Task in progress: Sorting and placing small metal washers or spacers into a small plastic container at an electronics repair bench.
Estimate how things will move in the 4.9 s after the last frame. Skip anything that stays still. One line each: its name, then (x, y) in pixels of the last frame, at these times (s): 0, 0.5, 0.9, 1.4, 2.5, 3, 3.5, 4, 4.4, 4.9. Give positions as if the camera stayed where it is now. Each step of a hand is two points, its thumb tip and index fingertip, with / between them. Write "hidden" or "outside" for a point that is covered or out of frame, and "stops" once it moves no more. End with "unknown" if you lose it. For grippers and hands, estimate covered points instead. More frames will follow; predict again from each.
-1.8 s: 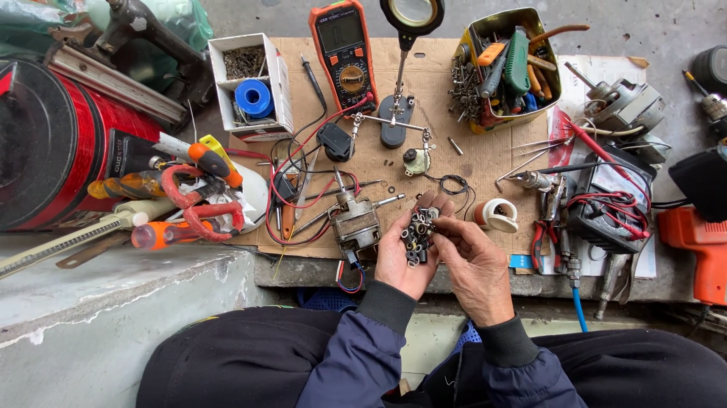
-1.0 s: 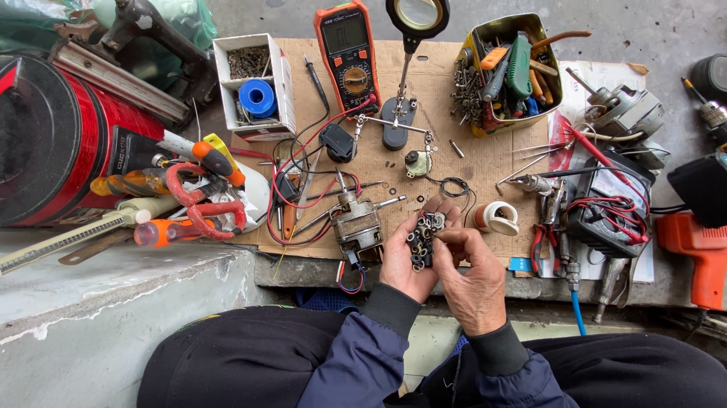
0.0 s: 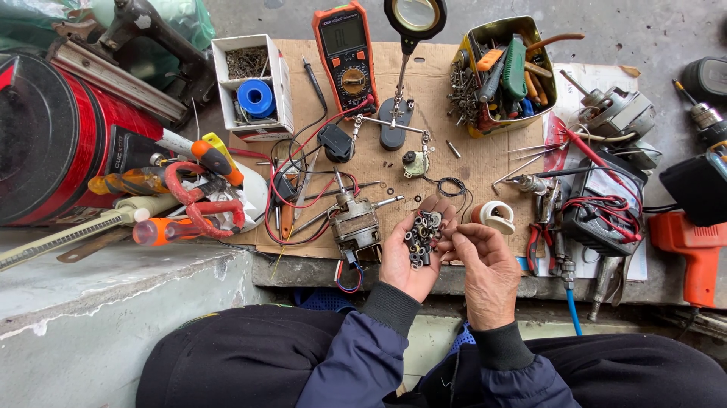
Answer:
handful of small metal washers and spacers: (423, 238) (424, 239) (426, 242) (425, 241) (363, 209) (374, 215) (398, 221) (430, 228) (435, 234) (441, 244)
small white flip-top bottle with red label: (492, 216) (492, 216) (492, 216) (492, 216) (492, 216) (500, 222) (491, 232) (488, 249) (482, 249) (482, 263)
left hand: (417, 213)/(436, 197) (416, 215)/(432, 198) (422, 217)/(440, 200) (421, 217)/(439, 199) (347, 194)/(359, 172) (359, 197)/(372, 178) (386, 202)/(401, 185) (423, 203)/(441, 195) (437, 204)/(455, 196) (447, 210)/(469, 208)
right hand: (457, 234)/(458, 227) (449, 239)/(451, 229) (439, 237)/(442, 235) (441, 235)/(444, 236) (444, 212)/(442, 213) (471, 224)/(521, 220) (467, 236)/(500, 212) (477, 267)/(494, 228) (466, 278)/(489, 233) (473, 273)/(479, 261)

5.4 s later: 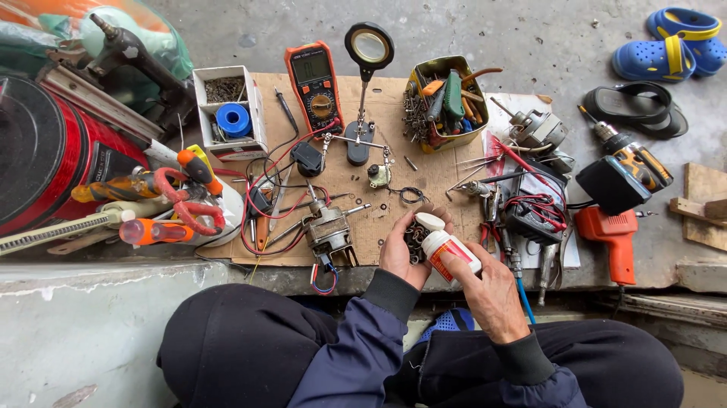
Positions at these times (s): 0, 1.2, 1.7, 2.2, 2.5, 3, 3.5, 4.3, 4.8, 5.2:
handful of small metal washers and spacers: (415, 240) (418, 240) (417, 248) (418, 255) (422, 249) (421, 245) (359, 227) (332, 248) (336, 246) (331, 242)
small white flip-top bottle with red label: (449, 252) (467, 258) (468, 252) (463, 251) (469, 248) (474, 251) (472, 254) (476, 252) (436, 239) (429, 238)
left hand: (415, 212)/(430, 207) (414, 209)/(425, 205) (414, 215)/(430, 209) (415, 216)/(431, 211) (414, 217)/(430, 212) (413, 217)/(429, 210) (349, 202)/(364, 189) (318, 221)/(332, 208) (322, 222)/(334, 208) (313, 218)/(326, 203)
right hand: (448, 257)/(448, 263) (492, 263)/(478, 250) (499, 240)/(489, 235) (489, 236)/(484, 230) (501, 233)/(487, 229) (503, 236)/(476, 243) (503, 244)/(468, 245) (506, 262)/(469, 248) (422, 250)/(444, 228) (404, 291)/(411, 281)

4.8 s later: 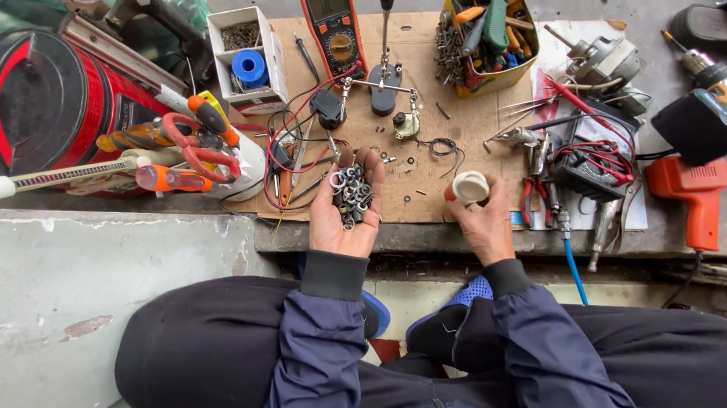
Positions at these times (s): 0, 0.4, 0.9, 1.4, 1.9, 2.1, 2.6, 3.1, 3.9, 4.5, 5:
handful of small metal washers and spacers: (351, 194) (346, 189) (318, 207) (326, 205) (362, 192) (378, 180) (411, 179) (416, 174) (432, 176) (421, 180) (422, 186)
small white flip-top bottle with red label: (467, 190) (459, 190) (459, 190) (459, 190) (459, 190) (459, 190) (459, 190) (459, 190) (460, 191) (460, 192) (499, 194)
left hand: (336, 167)/(349, 153) (326, 163)/(340, 147) (299, 181)/(311, 163) (306, 181)/(318, 164) (347, 166)/(360, 151) (371, 156)/(380, 141) (404, 151)/(419, 143) (409, 147)/(422, 143) (425, 151)/(439, 146) (412, 153)/(428, 145) (414, 157)/(430, 151)
right hand: (449, 202)/(476, 178) (428, 246)/(436, 235) (387, 272)/(386, 277) (375, 270)/(378, 272) (381, 273)/(385, 272) (433, 252)/(432, 258) (503, 194)/(497, 199) (494, 182)/(490, 185) (471, 156)/(467, 152) (439, 196)/(478, 173) (476, 206)/(501, 164)

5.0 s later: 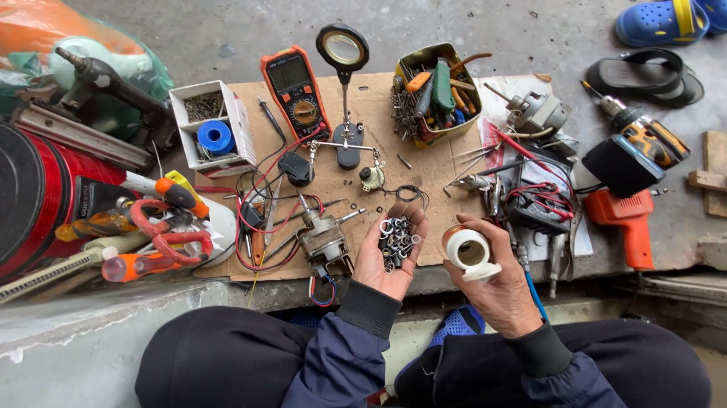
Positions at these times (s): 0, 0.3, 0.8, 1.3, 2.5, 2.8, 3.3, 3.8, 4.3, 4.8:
handful of small metal washers and spacers: (396, 241) (400, 256) (399, 269) (395, 274) (394, 275) (394, 274) (397, 272) (407, 214) (381, 156) (361, 146)
small white flip-top bottle with red label: (468, 250) (481, 284) (500, 290) (469, 336) (454, 340) (454, 335) (438, 307) (438, 247) (407, 204) (384, 199)
left hand: (386, 214)/(401, 208) (391, 227)/(405, 220) (392, 240)/(406, 234) (387, 246)/(402, 239) (387, 246)/(402, 240) (389, 246)/(403, 239) (390, 240)/(406, 237) (394, 183)/(417, 184) (362, 131)/(398, 137) (347, 122)/(380, 128)
right hand: (448, 263)/(467, 224) (459, 293)/(478, 256) (471, 312)/(498, 271) (450, 351)/(472, 303) (436, 352)/(465, 310) (433, 351)/(462, 305) (428, 331)/(447, 287) (421, 274)/(434, 229) (403, 234)/(411, 176) (387, 233)/(380, 157)

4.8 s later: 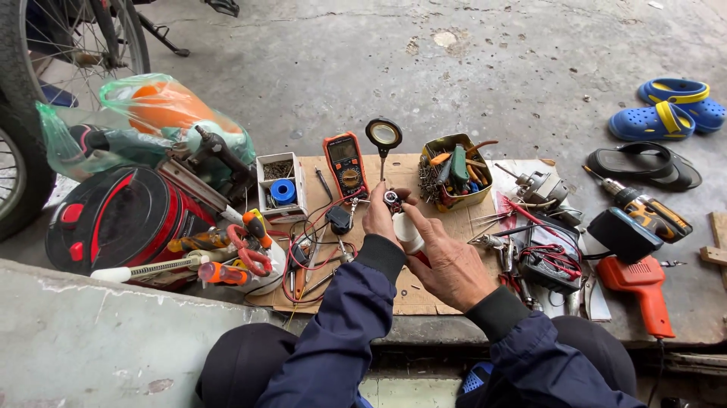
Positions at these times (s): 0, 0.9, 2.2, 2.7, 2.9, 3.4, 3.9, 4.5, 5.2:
handful of small metal washers and spacers: (393, 202) (392, 200) (396, 211) (396, 215) (395, 215) (393, 216) (394, 219) (399, 239) (415, 258)
small white flip-top bottle with red label: (409, 235) (407, 228) (414, 241) (416, 243) (415, 243) (416, 242) (417, 242) (424, 259) (433, 261)
left hand: (384, 184)/(408, 189) (385, 183)/(406, 192) (370, 180)/(408, 193) (368, 182)/(408, 192) (365, 183)/(406, 193) (357, 186)/(404, 186) (356, 188)/(405, 185) (367, 219)/(408, 213) (404, 237)/(422, 233)
right hand: (410, 261)/(407, 202) (406, 251)/(408, 206) (405, 254)/(418, 232) (405, 256)/(420, 236) (405, 256)/(421, 237) (401, 254)/(420, 234) (401, 255)/(419, 234) (414, 277)/(429, 248) (421, 278)/(433, 247)

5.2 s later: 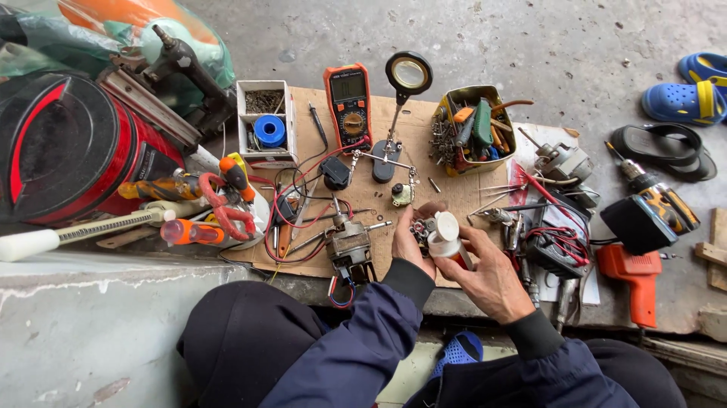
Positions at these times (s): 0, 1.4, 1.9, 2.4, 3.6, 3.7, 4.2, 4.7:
handful of small metal washers and spacers: (420, 231) (428, 238) (431, 239) (432, 237) (434, 234) (433, 234) (430, 241) (426, 253)
small white flip-top bottle with red label: (448, 243) (459, 246) (461, 248) (461, 246) (465, 250) (464, 252) (465, 266) (468, 282)
left hand: (411, 206)/(432, 204) (424, 210)/(435, 216) (424, 210)/(439, 212) (424, 211)/(438, 214) (417, 217)/(432, 217) (416, 218)/(430, 218) (416, 213)/(438, 211) (412, 224)/(434, 221)
right hand: (432, 262)/(448, 225) (445, 262)/(462, 228) (451, 265)/(463, 232) (450, 266)/(467, 235) (451, 267)/(471, 236) (449, 268)/(470, 235) (444, 284)/(459, 242) (448, 293)/(463, 256)

